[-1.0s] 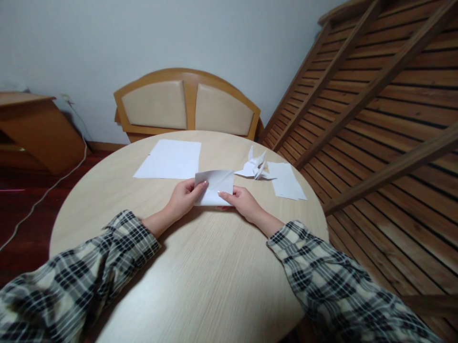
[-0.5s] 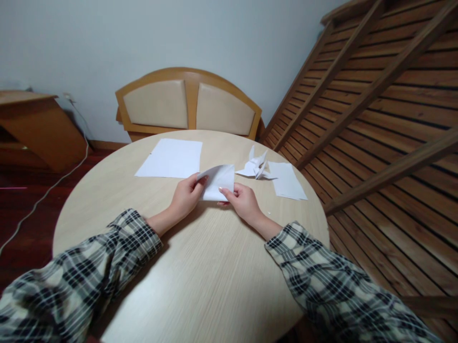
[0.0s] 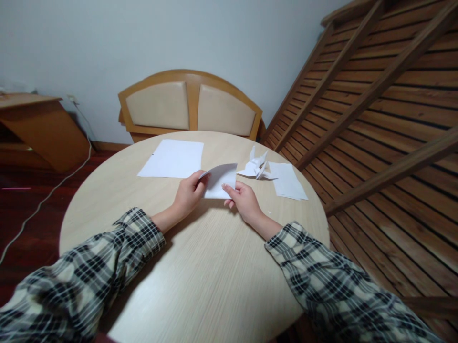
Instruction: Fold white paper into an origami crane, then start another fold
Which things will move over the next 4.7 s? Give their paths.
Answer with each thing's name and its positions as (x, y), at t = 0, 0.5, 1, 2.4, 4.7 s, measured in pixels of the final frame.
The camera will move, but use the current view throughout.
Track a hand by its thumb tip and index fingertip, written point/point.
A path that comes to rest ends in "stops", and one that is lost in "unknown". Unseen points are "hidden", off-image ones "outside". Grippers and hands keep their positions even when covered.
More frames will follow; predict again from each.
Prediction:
folded white paper: (220, 182) (216, 178) (216, 179) (221, 179) (223, 173)
left hand: (206, 179)/(209, 184) (204, 175)/(204, 184) (205, 175)/(206, 183) (220, 190)/(215, 200) unknown
right hand: (221, 185)/(223, 191) (217, 185)/(216, 201) (220, 186)/(220, 202) (227, 181)/(227, 195) (231, 177)/(227, 188)

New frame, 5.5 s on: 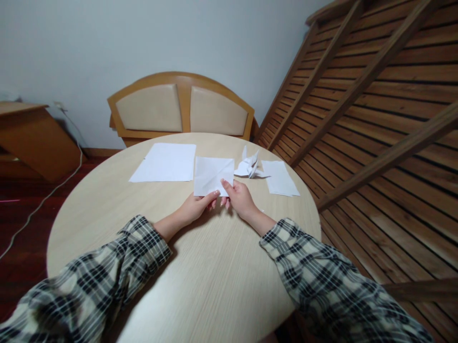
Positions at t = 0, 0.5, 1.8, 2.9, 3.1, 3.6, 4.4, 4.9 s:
folded white paper: (214, 176) (220, 172) (217, 178) (213, 183) (213, 183) (212, 184) (211, 186) (216, 177)
left hand: (219, 193)/(212, 208) (211, 184)/(204, 203) (206, 181)/(199, 195) (199, 177)/(197, 185) (200, 178)/(197, 185) (199, 177)/(196, 185) (194, 173)/(192, 186) (211, 189)/(205, 205)

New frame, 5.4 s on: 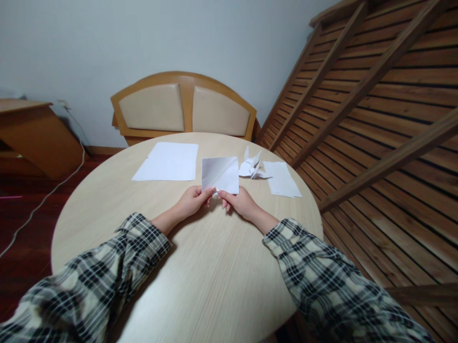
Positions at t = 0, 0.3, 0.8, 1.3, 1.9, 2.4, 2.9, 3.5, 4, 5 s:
folded white paper: (220, 175) (218, 174) (216, 171) (214, 171) (214, 169) (219, 173) (222, 169) (213, 172) (216, 174) (219, 166)
left hand: (215, 189)/(208, 205) (213, 187)/(207, 203) (212, 185)/(207, 201) (213, 184)/(206, 200) (212, 184)/(206, 201) (215, 188)/(209, 205) (214, 187)/(212, 199) (217, 191)/(211, 199) (218, 194)/(215, 200) (210, 183)/(210, 190)
right hand: (216, 191)/(219, 199) (217, 189)/(220, 197) (221, 183)/(223, 193) (225, 178)/(227, 192) (230, 176)/(228, 191) (216, 188)/(218, 199) (224, 181)/(222, 194) (227, 179)/(223, 195) (217, 188)/(221, 199) (231, 176)/(226, 191)

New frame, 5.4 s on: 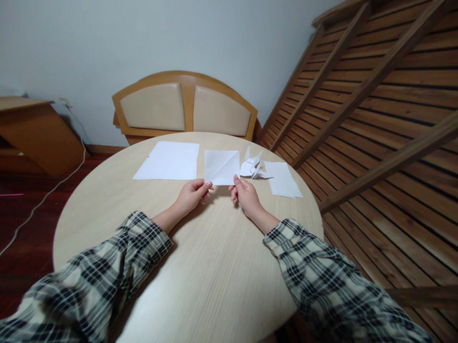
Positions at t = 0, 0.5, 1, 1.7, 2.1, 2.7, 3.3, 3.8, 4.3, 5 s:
folded white paper: (222, 167) (222, 167) (215, 173) (216, 172) (217, 179) (213, 189) (219, 192) (222, 192) (218, 191) (210, 177)
left hand: (212, 183)/(212, 191) (209, 180)/(210, 191) (198, 170)/(210, 177) (200, 171)/(207, 176) (211, 186)/(211, 182) (211, 183)/(211, 181) (215, 185)/(214, 191) (218, 192)/(218, 194) (215, 192)/(216, 193) (205, 183)/(205, 190)
right hand: (235, 174)/(230, 189) (235, 174)/(231, 188) (229, 178)/(230, 195) (227, 180)/(229, 196) (230, 181)/(229, 195) (231, 178)/(226, 192) (227, 180)/(224, 185) (236, 174)/(227, 181) (239, 172)/(231, 181) (230, 188)/(240, 162)

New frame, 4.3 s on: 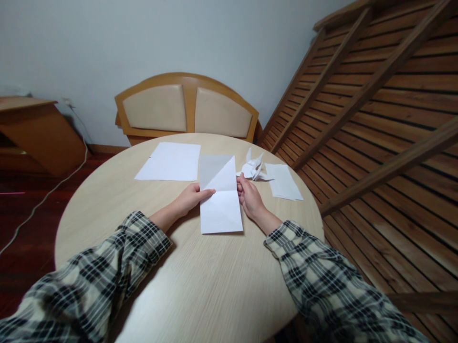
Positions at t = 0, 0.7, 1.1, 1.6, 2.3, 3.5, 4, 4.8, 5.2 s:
folded white paper: (219, 192) (211, 179) (203, 174) (208, 175) (211, 173) (224, 197) (226, 201) (223, 199) (225, 203)
left hand: (216, 193)/(217, 194) (206, 184)/(205, 191) (204, 181)/(205, 184) (209, 186)/(209, 189) (204, 180)/(205, 177) (207, 181)/(216, 191) (215, 186)/(217, 199) (215, 189)/(213, 196) (217, 192)/(215, 198)
right hand: (240, 173)/(232, 183) (231, 189)/(240, 164) (231, 195)/(227, 171) (233, 191)/(224, 182) (234, 189)/(227, 179) (230, 184)/(228, 186) (230, 183)/(228, 187) (231, 180)/(228, 190) (227, 184)/(228, 193)

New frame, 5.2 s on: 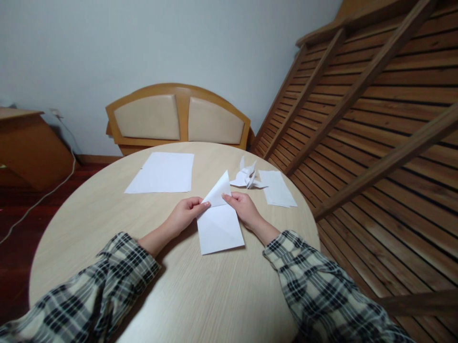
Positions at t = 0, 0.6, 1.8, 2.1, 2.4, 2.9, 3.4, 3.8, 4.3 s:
folded white paper: (220, 214) (219, 216) (218, 219) (215, 223) (212, 219) (214, 218) (215, 225) (215, 227) (214, 219)
right hand: (221, 195)/(222, 204) (220, 196)/(221, 205) (221, 198)/(220, 208) (215, 203)/(217, 214) (215, 210)/(212, 208) (215, 206)/(218, 211) stops

